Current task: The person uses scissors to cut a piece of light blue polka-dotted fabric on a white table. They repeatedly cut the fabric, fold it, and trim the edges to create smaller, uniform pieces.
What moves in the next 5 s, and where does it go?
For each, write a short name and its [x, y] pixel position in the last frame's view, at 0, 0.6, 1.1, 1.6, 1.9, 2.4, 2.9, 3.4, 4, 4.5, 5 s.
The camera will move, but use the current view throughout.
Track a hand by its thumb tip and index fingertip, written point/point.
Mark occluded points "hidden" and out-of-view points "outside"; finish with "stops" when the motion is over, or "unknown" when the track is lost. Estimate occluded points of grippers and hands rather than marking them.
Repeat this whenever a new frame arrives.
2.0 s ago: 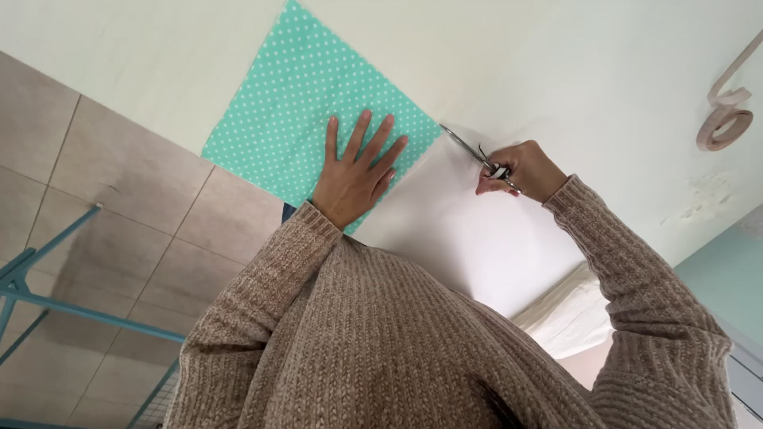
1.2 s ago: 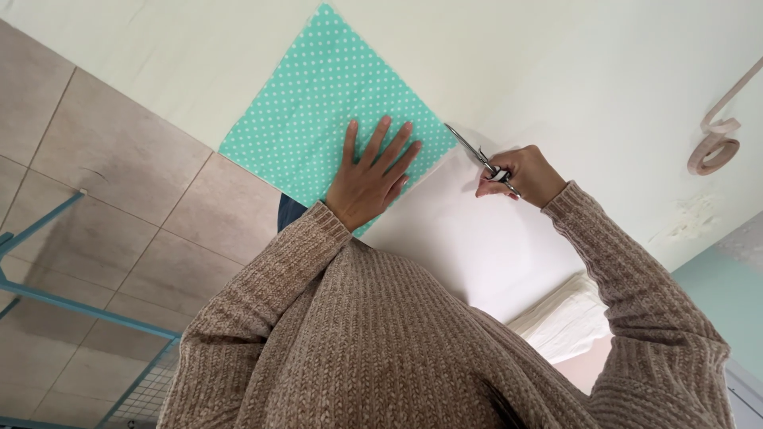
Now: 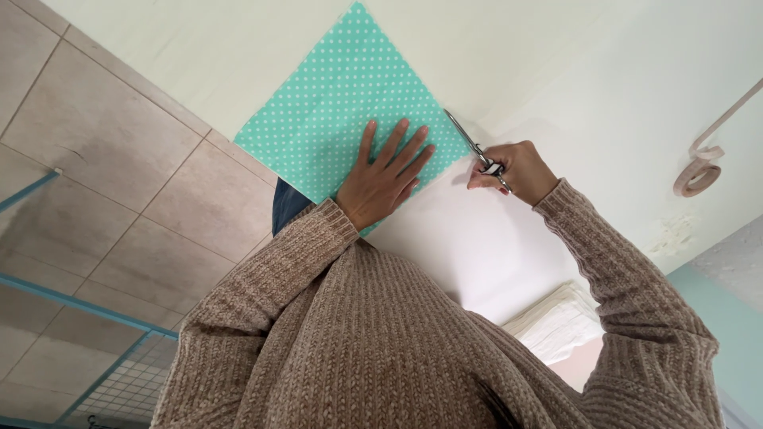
metal scissors: [480, 154] [472, 142] [469, 132] [467, 126] [462, 118] [459, 109] [453, 100] [448, 92] [434, 71] [424, 60] [419, 53]
right hand: [468, 186]/[477, 176] [460, 177]/[470, 165] [457, 167]/[467, 156] [456, 159]/[468, 149] [452, 154]/[462, 140] [447, 144]/[458, 133] [442, 136]/[455, 127] [435, 128]/[449, 120] [422, 112]/[435, 100] [414, 102]/[426, 90] [406, 94]/[419, 82]

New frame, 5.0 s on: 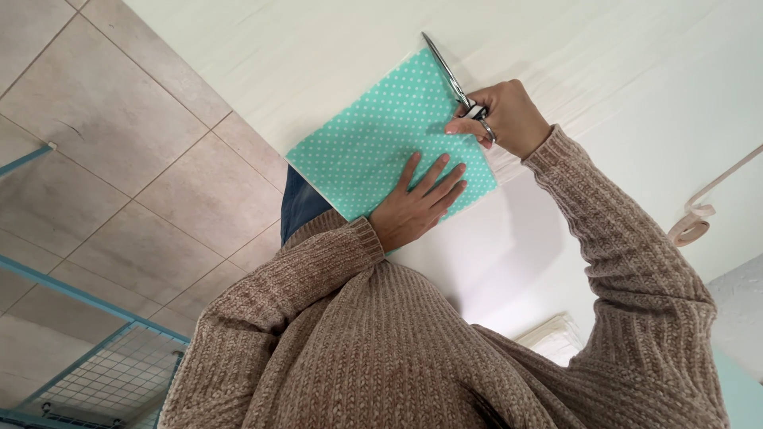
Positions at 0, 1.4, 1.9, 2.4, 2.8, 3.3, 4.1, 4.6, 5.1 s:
turquoise polka-dot fabric square: [395, 154] [382, 172] [383, 165] [378, 173] [426, 165] [456, 157] [470, 176] stops
metal scissors: [463, 98] [449, 92] [460, 51] [474, 76] [537, 193] [484, 227] [375, 246] stops
left hand: [445, 202]/[467, 178] [410, 163]/[414, 125] [415, 166]/[421, 125] [408, 183]/[418, 145] [434, 208]/[472, 199] [424, 202]/[451, 193] [371, 218]/[371, 210] [379, 216]/[376, 216] [379, 214]/[376, 215]
right hand: [446, 134]/[459, 124] [456, 136]/[468, 110] [478, 94]/[494, 60] [483, 119]/[495, 84] [504, 192]/[517, 181] [464, 225]/[492, 217] [353, 260]/[356, 254] stops

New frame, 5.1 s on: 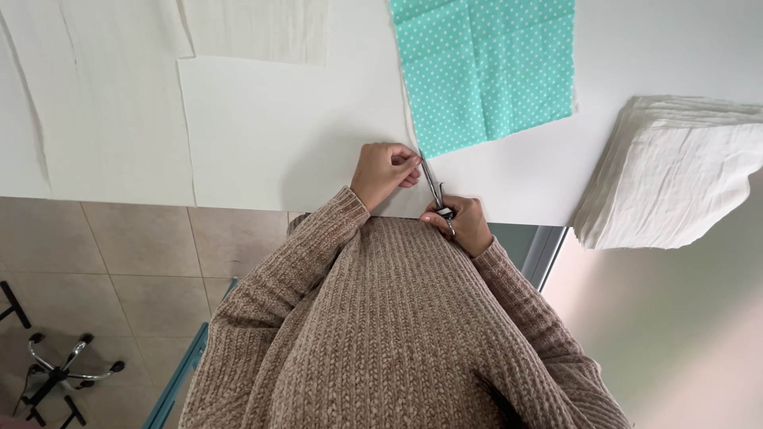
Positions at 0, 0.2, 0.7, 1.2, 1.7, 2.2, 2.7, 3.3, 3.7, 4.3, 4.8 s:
turquoise polka-dot fabric square: [486, 64] [486, 64] [486, 64] [486, 64] [486, 64] [486, 64] [486, 64] [486, 64] [486, 64] [486, 64] [495, 39]
metal scissors: [436, 195] [436, 193] [432, 185] [427, 174] [423, 159] [421, 146] [420, 131] [426, 119] [480, 119] [709, 13] [597, 116]
thin off-white fabric trimming: [414, 138] [413, 137] [414, 137] [414, 141] [415, 142] [415, 141] [413, 138] [413, 135] [439, 168] hidden hidden
left hand: [417, 161]/[419, 164] [417, 162]/[418, 164] [416, 163]/[418, 165] [416, 167]/[418, 169] [416, 170]/[417, 173] [416, 171]/[417, 174] [419, 175]/[420, 174] [422, 174]/[423, 172] [429, 194]/[426, 195] outside outside
right hand: [420, 215]/[427, 212] [421, 217]/[427, 215] [420, 206]/[427, 212] [417, 193]/[425, 205] [417, 178]/[429, 194] [418, 165]/[431, 183] [415, 152]/[427, 166] [417, 141]/[431, 156] [455, 142]/[461, 138] [607, 67]/[656, 14] [541, 50]/outside

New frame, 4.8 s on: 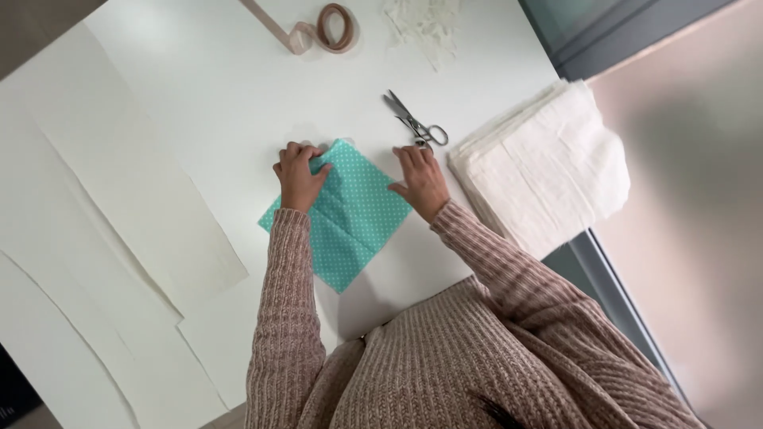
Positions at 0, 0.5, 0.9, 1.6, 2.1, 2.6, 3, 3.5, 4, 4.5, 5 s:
turquoise polka-dot fabric square: [341, 214] [419, 245] [505, 259] [485, 241] [502, 230] [419, 304] [310, 351] [358, 337] [377, 351] [394, 369] [416, 376]
large off-white fabric sheet: [113, 250] [113, 250] [113, 250] [113, 250] [113, 250] [113, 250] [167, 329] [202, 307] [208, 317] [249, 340] [274, 346]
off-white fabric square: hidden [433, 223] [506, 254] [497, 235] [526, 245] stops
left hand: [332, 167]/[319, 157] [388, 209]/[388, 191] [489, 203]/[492, 187] [559, 269]/[548, 249] [559, 256]/[562, 254] [330, 327]/[310, 315] [194, 399]/[171, 389] [203, 361]/[175, 349] [214, 382]/[190, 367] [247, 386]/[220, 376] [283, 368]/[267, 347]
right hand: [390, 189]/[394, 149] [459, 266]/[465, 250] [544, 267]/[554, 260] [563, 257]/[568, 242] [585, 233]/[556, 228] [402, 274]/[399, 261] [314, 306]/[285, 296] [340, 283]/[312, 267] [367, 317]/[341, 298] [398, 333]/[374, 311] [423, 337]/[400, 316]

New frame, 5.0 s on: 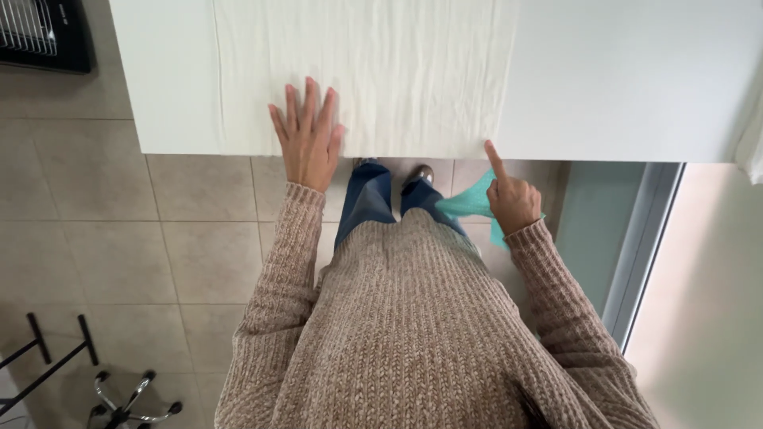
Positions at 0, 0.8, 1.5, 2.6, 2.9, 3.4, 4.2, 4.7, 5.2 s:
turquoise polka-dot fabric square: [477, 205] [493, 213] [500, 133] [427, 84] [434, 86] [424, 99] [426, 92] [434, 89] [434, 94]
large off-white fabric sheet: [364, 72] [369, 78] [323, 55] stops
left hand: [342, 121]/[335, 88] [288, 73]/[249, 42] [445, 142]/[448, 117] [372, 121]/[351, 82] [377, 121]/[360, 81] [364, 79]/[341, 31] [365, 79]/[362, 43] [366, 143]/[336, 88] [363, 149]/[343, 101]
right hand: [494, 179]/[485, 144] [513, 185]/[519, 151] [565, 134]/[658, 91] [477, 134]/[529, 81] [489, 133]/[532, 84] [480, 81]/[529, 25] [486, 63]/[534, 16] [490, 149]/[529, 100] [489, 152]/[524, 104]

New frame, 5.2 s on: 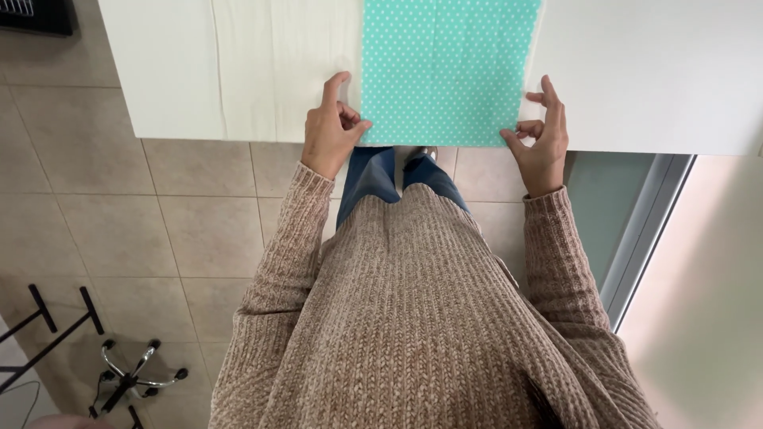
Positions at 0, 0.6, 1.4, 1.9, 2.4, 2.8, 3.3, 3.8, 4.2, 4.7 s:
turquoise polka-dot fabric square: [447, 67] [437, 67] [579, 90] stops
metal scissors: hidden hidden hidden outside [750, 29] [730, 67] [489, 219] [479, 203] [479, 189] [484, 183]
large off-white fabric sheet: [292, 60] [292, 60] [292, 60] [292, 60] [292, 60] [292, 60] [401, 43] [402, 48] [405, 51] [411, 58]
left hand: [367, 126]/[347, 73] [366, 131]/[348, 82] [441, 63]/[428, 5] [421, 79]/[422, 30] [420, 99]/[407, 55] [403, 130]/[407, 115] [464, 149]/[461, 149] [470, 155]/[466, 153] [471, 152]/[469, 149] [468, 149]/[467, 145]
right hand: [504, 132]/[547, 80] [499, 139]/[545, 85] [389, 69]/[405, 12] [714, 13]/outside [718, 67]/[733, 64] [713, 90]/[729, 75] [467, 236]/[472, 210] [455, 218]/[457, 213] [453, 202]/[458, 201] [457, 195]/[460, 200]

